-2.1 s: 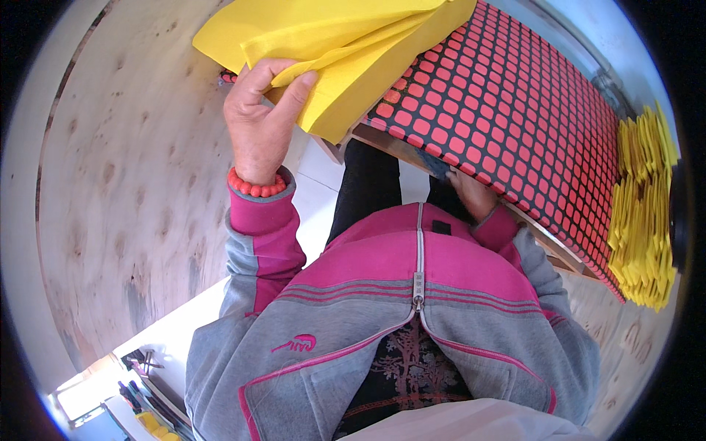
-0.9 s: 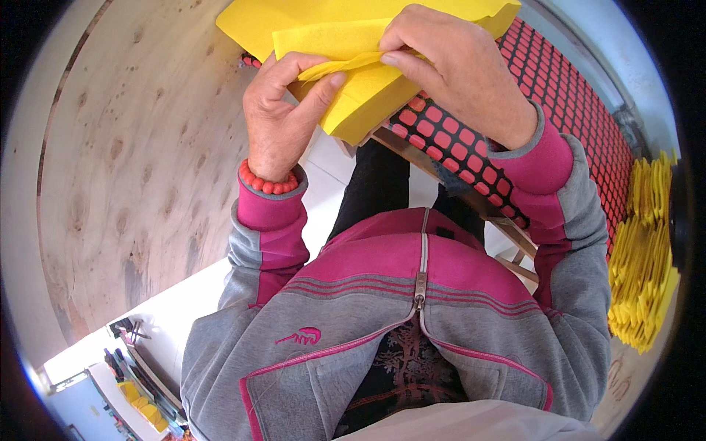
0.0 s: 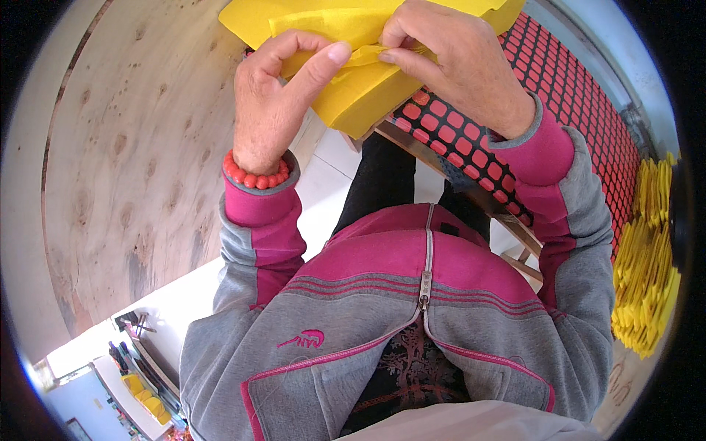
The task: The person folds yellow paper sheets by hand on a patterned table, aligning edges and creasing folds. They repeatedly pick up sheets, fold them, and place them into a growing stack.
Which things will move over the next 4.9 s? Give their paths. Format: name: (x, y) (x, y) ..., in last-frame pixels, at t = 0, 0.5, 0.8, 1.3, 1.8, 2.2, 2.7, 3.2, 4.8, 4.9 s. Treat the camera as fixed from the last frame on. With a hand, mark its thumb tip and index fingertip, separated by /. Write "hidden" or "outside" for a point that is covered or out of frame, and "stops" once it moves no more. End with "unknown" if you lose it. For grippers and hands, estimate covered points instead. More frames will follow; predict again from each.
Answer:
thin bunch of yellow paper sheets: (336, 17) (345, 15) (344, 13) (345, 14) (343, 13) (341, 16) (343, 25) (345, 22) (335, 37) (336, 36)
left hand: (340, 54)/(332, 57) (350, 61)/(338, 55) (343, 66)/(336, 55) (341, 67)/(336, 55) (341, 70)/(337, 57) (341, 71)/(337, 59) (318, 70)/(310, 63) (307, 64)/(307, 64) (307, 98)/(323, 83) (308, 99)/(323, 83)
right hand: (392, 57)/(406, 46) (390, 56)/(402, 42) (393, 52)/(403, 32) (391, 53)/(392, 30) (393, 52)/(389, 23) (428, 73)/(431, 47) (452, 199)/(454, 182) (465, 177)/(468, 170) (347, 94)/(348, 83) (347, 93)/(348, 82)

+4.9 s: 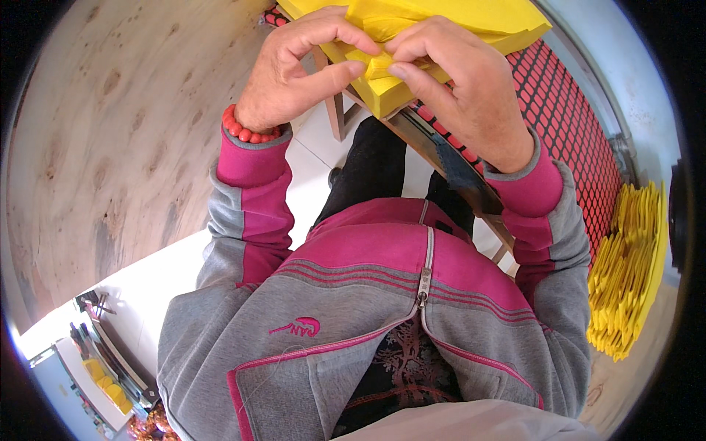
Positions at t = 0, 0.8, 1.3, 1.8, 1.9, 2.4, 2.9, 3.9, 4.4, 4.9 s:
left hand: (344, 66)/(367, 53) (356, 48)/(357, 39) (354, 48)/(357, 41) (350, 48)/(356, 42) stops
right hand: (398, 67)/(402, 56) (405, 80)/(403, 63) (398, 75)/(403, 61) (397, 73)/(407, 60) (398, 72)/(408, 60) (400, 70)/(409, 60) (402, 69)/(408, 59) (406, 74)/(407, 59) (399, 76)/(400, 61) (402, 69)/(404, 58)

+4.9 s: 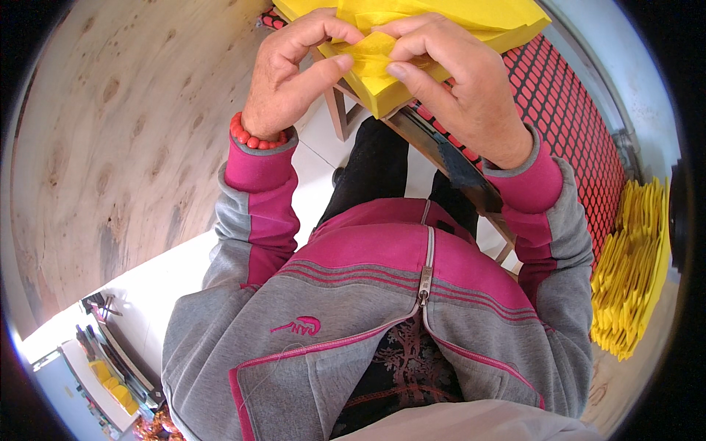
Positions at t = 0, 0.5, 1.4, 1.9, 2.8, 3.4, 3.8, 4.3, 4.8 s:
thin bunch of yellow paper sheets: (397, 8) (396, 9) (394, 9) outside outside outside outside outside outside
left hand: (333, 61)/(347, 43) (342, 64)/(351, 45) (349, 57)/(354, 45) (376, 54)/outside (370, 26)/(383, 8) (370, 25)/(373, 7) (369, 12)/(362, 12) (352, 6)/outside (361, 15)/(362, 1)
right hand: (399, 68)/(401, 57) (399, 67)/(400, 56) (396, 80)/(397, 64) (398, 57)/(403, 43) (471, 42)/(486, 7) (453, 26)/(458, 22) stops

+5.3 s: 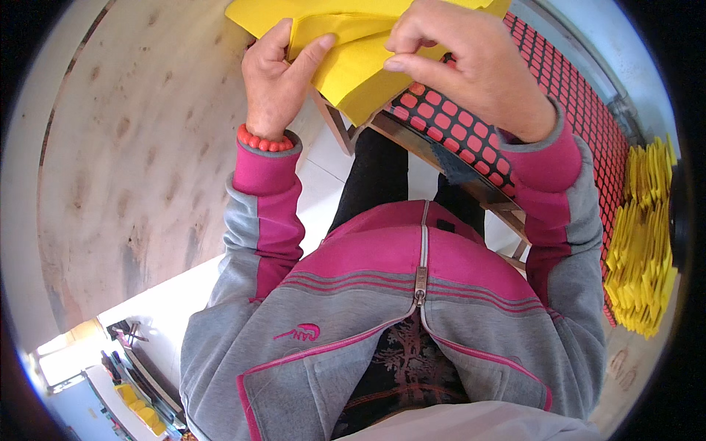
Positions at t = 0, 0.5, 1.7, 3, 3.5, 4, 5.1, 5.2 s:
thin bunch of yellow paper sheets: (347, 11) (358, 26) (353, 27) (346, 33) (331, 40) (323, 66) (350, 32) (346, 35)
left hand: (327, 40)/(324, 29) (327, 45)/(332, 32) (304, 85)/(322, 66) (314, 99)/(319, 72) (314, 94)/(315, 76) (301, 76)/(311, 59) (317, 78)/(335, 68) (315, 79)/(332, 69)
right hand: (386, 47)/(362, 8) (363, 90)/(351, 78) (358, 78)/(348, 68) (356, 81)/(360, 73) (360, 69)/(363, 62) (426, 193)/(425, 181) (390, 135)/(380, 122) (370, 106)/(352, 93)

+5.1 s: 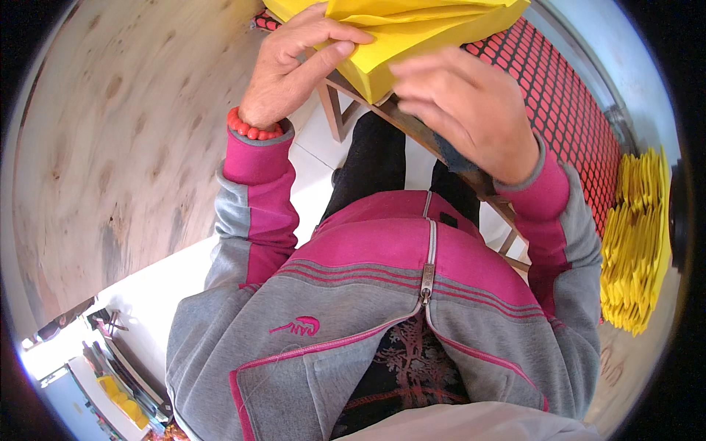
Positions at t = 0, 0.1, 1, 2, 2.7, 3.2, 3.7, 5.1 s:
thin bunch of yellow paper sheets: (381, 7) (379, 8) (372, 6) (369, 3) outside outside outside (527, 58)
left hand: (339, 48)/(358, 40) (337, 48)/(356, 41) (341, 50)/(346, 41) (331, 48)/(337, 40) (345, 39)/outside (347, 44)/(370, 15) (336, 30)/(378, 6) (572, 161)/(583, 163)
right hand: (415, 112)/(408, 97) (397, 81)/(383, 64) (381, 57)/(387, 45) (383, 59)/(390, 45) (423, 36)/(418, 21) (479, 51)/(472, 32) (473, 70)/(470, 55) (592, 92)/(581, 79)

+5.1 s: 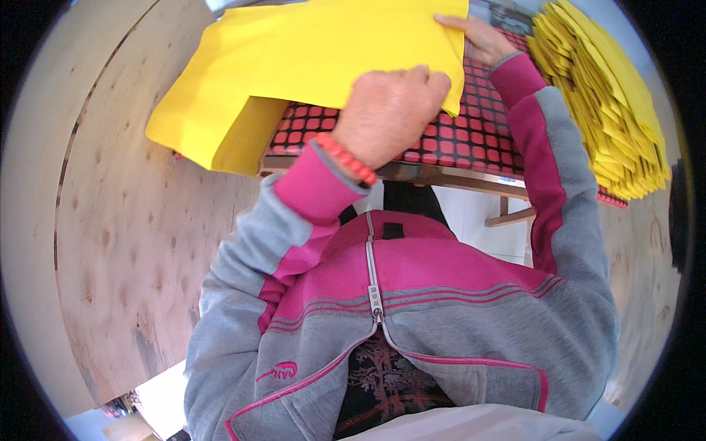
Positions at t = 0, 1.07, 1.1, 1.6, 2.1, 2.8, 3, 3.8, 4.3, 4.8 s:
thin bunch of yellow paper sheets: (336, 53) (424, 94) (426, 94) (425, 100) (429, 101) (430, 98) stops
left hand: (417, 97)/(427, 89) (432, 77)/(417, 39) (432, 78)/(417, 39) (421, 64)/(412, 38) (434, 80)/(430, 47) (448, 88)/(452, 60) (447, 87)/(446, 58) (427, 84)/(416, 49) (426, 89)/(419, 55) (429, 91)/(424, 54)
right hand: (431, 16)/(420, 15) (465, 40)/(464, 43) (464, 37)/(464, 41) (451, 37)/(459, 32) (464, 35)/(464, 38) (474, 58)/(477, 53) (475, 47)/(479, 55) (482, 49)/(487, 58) (489, 58)/(490, 60) (483, 78)/(484, 76)

